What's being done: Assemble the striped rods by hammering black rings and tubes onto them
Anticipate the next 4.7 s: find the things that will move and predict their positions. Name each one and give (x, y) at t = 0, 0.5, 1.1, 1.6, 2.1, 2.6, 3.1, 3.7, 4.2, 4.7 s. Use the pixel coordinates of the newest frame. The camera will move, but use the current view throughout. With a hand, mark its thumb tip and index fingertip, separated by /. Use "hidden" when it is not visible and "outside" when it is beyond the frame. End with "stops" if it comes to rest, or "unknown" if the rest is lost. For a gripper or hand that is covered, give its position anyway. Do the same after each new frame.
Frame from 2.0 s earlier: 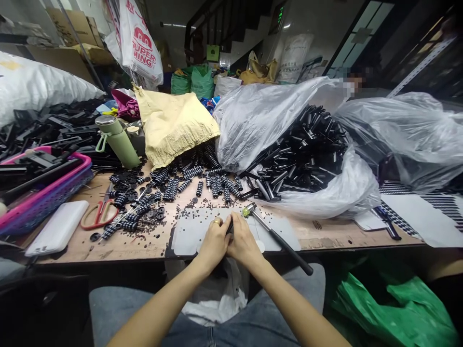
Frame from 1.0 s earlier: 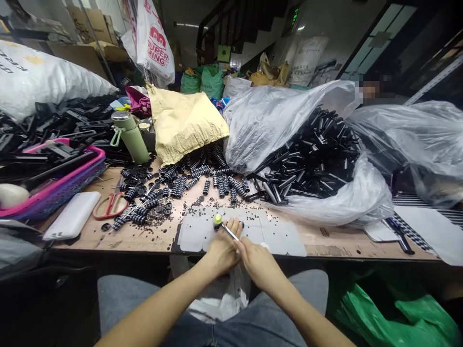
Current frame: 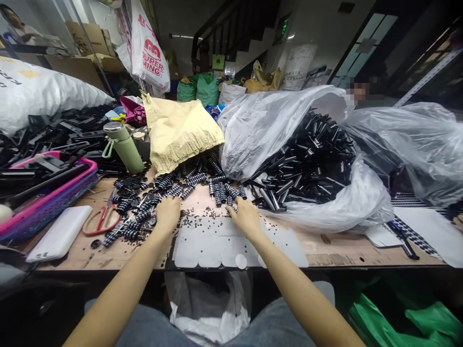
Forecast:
hammer with yellow-green head: (269, 246) (273, 250) (273, 250) (273, 250) (273, 250) (273, 250) (273, 250) (273, 250) (278, 248) (275, 255)
striped rod: hidden (206, 213) (209, 214) (216, 218) (214, 226) (215, 246) (218, 251) (219, 253) (230, 238) (232, 235)
black tube: hidden hidden hidden (232, 209) (236, 220) (221, 246) (224, 246) (225, 248) (236, 236) (237, 233)
left hand: (178, 203)/(177, 203) (211, 210)/(209, 200) (206, 197)/(208, 196) (226, 212)/(223, 218) (222, 226)/(223, 218) (220, 223)/(226, 221) (225, 225)/(229, 232) (226, 233)/(230, 230) (222, 246)/(233, 236) (234, 250)/(235, 232)
right hand: (231, 208)/(236, 207) (219, 217)/(222, 214) (223, 214)/(224, 209) (249, 214)/(243, 206) (230, 224)/(234, 213) (212, 276)/(222, 221) (221, 272)/(225, 222) (221, 270)/(226, 226) (274, 246)/(278, 251) (272, 259)/(270, 266)

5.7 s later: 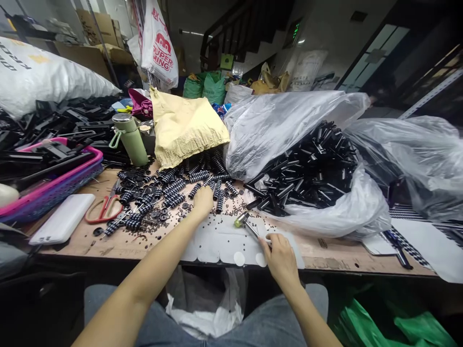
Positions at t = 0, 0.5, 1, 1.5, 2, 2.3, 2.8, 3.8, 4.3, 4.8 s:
striped rod: hidden (207, 222) (205, 210) (201, 227) (206, 233) (208, 235) (209, 240) (213, 241) (221, 232) (218, 228)
black tube: hidden hidden (215, 214) (224, 234) (223, 236) (215, 237) (214, 238) (218, 238) (223, 230) (224, 226)
left hand: (208, 194)/(209, 191) (210, 224)/(209, 224) (217, 211)/(212, 215) (206, 205)/(213, 206) (211, 210)/(217, 211) (217, 212)/(219, 218) (217, 213)/(220, 221) unknown
right hand: (261, 238)/(266, 240) (255, 189)/(256, 188) (214, 228)/(217, 210) (220, 256)/(223, 214) (213, 263)/(227, 210) (206, 267)/(220, 211) (202, 265)/(219, 212) (206, 266)/(223, 215) (219, 241)/(225, 215) (261, 238)/(259, 245)

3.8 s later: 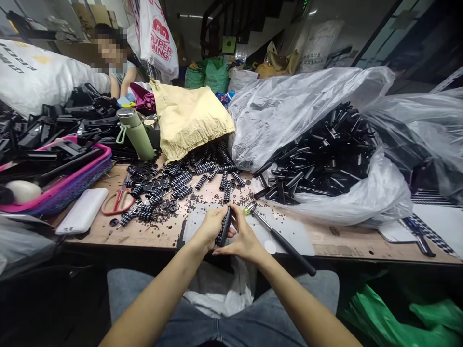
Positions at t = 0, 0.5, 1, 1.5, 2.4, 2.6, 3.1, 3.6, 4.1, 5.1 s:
hammer with yellow-green head: (277, 236) (277, 236) (279, 230) (236, 246) (272, 225) (278, 232) stops
striped rod: (221, 229) (229, 221) (226, 218) (228, 227) (232, 246) (232, 246) (232, 246) (232, 246) (230, 247) hidden
black tube: (226, 227) (231, 219) (232, 216) hidden hidden hidden hidden hidden hidden hidden
striped rod: hidden hidden hidden hidden hidden hidden (201, 211) (208, 216) (174, 208) (189, 215)
small black ring: hidden hidden hidden hidden hidden hidden hidden (216, 208) (209, 207) (195, 206)
right hand: (215, 254)/(230, 204) (228, 230)/(233, 205) (269, 226)/(268, 233) (236, 235)/(236, 241) (262, 216)/(264, 215) (255, 192)/(251, 194) (239, 185)/(239, 187) (219, 206)/(218, 207) (235, 258)/(230, 240) (196, 204)/(193, 206)

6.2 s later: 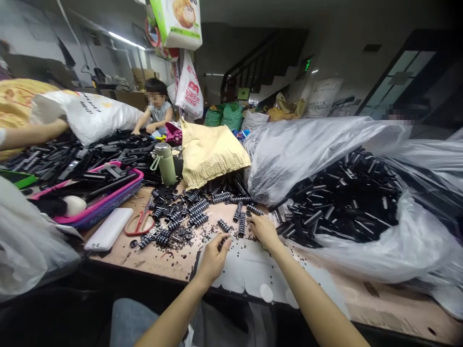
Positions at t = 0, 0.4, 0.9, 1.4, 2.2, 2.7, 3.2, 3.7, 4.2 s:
hammer with yellow-green head: (300, 278) (300, 278) (300, 278) (300, 278) (300, 278) (300, 278) (300, 278) (300, 278) (286, 299)
striped rod: (222, 243) (227, 245) (233, 249) (234, 247) (237, 244) (236, 252) (236, 262) (244, 258) (240, 258)
black tube: hidden hidden hidden hidden (261, 244) (246, 249) (240, 259) (250, 256) (246, 257)
left hand: (229, 239)/(232, 235) (233, 243)/(236, 236) (240, 249)/(242, 238) (242, 249)/(242, 237) (247, 250)/(245, 243) unknown
right hand: (252, 223)/(250, 222) (236, 240)/(238, 236) (242, 245)/(238, 241) (249, 254)/(239, 244) (267, 236)/(267, 238) (242, 271)/(247, 224) (238, 283)/(242, 235) (266, 275)/(273, 255) (289, 297)/(289, 304)

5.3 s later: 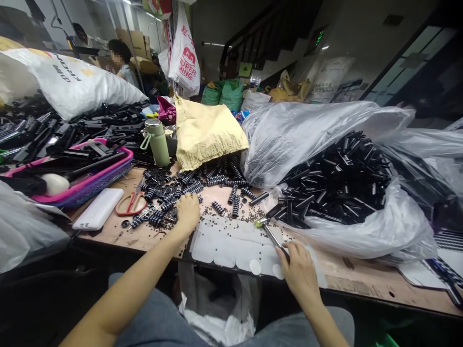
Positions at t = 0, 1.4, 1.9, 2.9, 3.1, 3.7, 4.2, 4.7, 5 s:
striped rod: hidden (220, 227) (205, 233) (171, 232) (169, 233) (186, 228) (169, 231) (165, 224) (202, 226)
small black ring: hidden (230, 214) (215, 218) hidden hidden hidden hidden hidden hidden
left hand: (192, 202)/(195, 196) (226, 225)/(230, 221) (212, 231)/(215, 226) (177, 228)/(180, 222) (176, 228)/(178, 222) (192, 225)/(195, 217) (176, 225)/(178, 217) (176, 219)/(178, 218) (211, 226)/(210, 218)
right hand: (279, 248)/(282, 246) (228, 219)/(230, 212) (217, 223)/(217, 216) (189, 207)/(191, 204) (192, 202)/(191, 204) (195, 220)/(196, 214) (184, 221)/(176, 220) (185, 212)/(183, 209) (212, 217)/(211, 214)

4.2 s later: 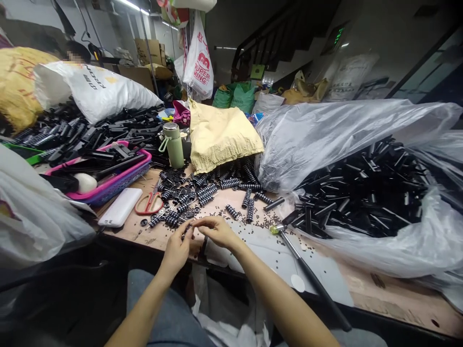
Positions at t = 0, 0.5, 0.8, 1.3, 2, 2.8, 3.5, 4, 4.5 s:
striped rod: (185, 233) (182, 227) (217, 231) (237, 240) (239, 233) (195, 243) (188, 231) (253, 243) (252, 247)
small black ring: hidden hidden (227, 218) (249, 231) hidden hidden hidden hidden hidden
small black ring: hidden hidden hidden hidden hidden hidden (201, 210) (262, 237) (260, 243)
left hand: (192, 228)/(194, 220) (193, 222)/(193, 221) (227, 232)/(224, 222) (246, 244)/(241, 235) (243, 236)/(245, 226) (196, 224)/(198, 223) (199, 225)/(199, 219) (260, 247)/(260, 234) (259, 249)/(259, 233)
right hand: (200, 225)/(192, 223) (200, 215)/(198, 212) (228, 222)/(226, 219) (250, 239)/(247, 232) (248, 250)/(245, 230) (208, 213)/(206, 213) (200, 213)/(201, 214) (266, 236)/(264, 238) (264, 249)/(258, 244)

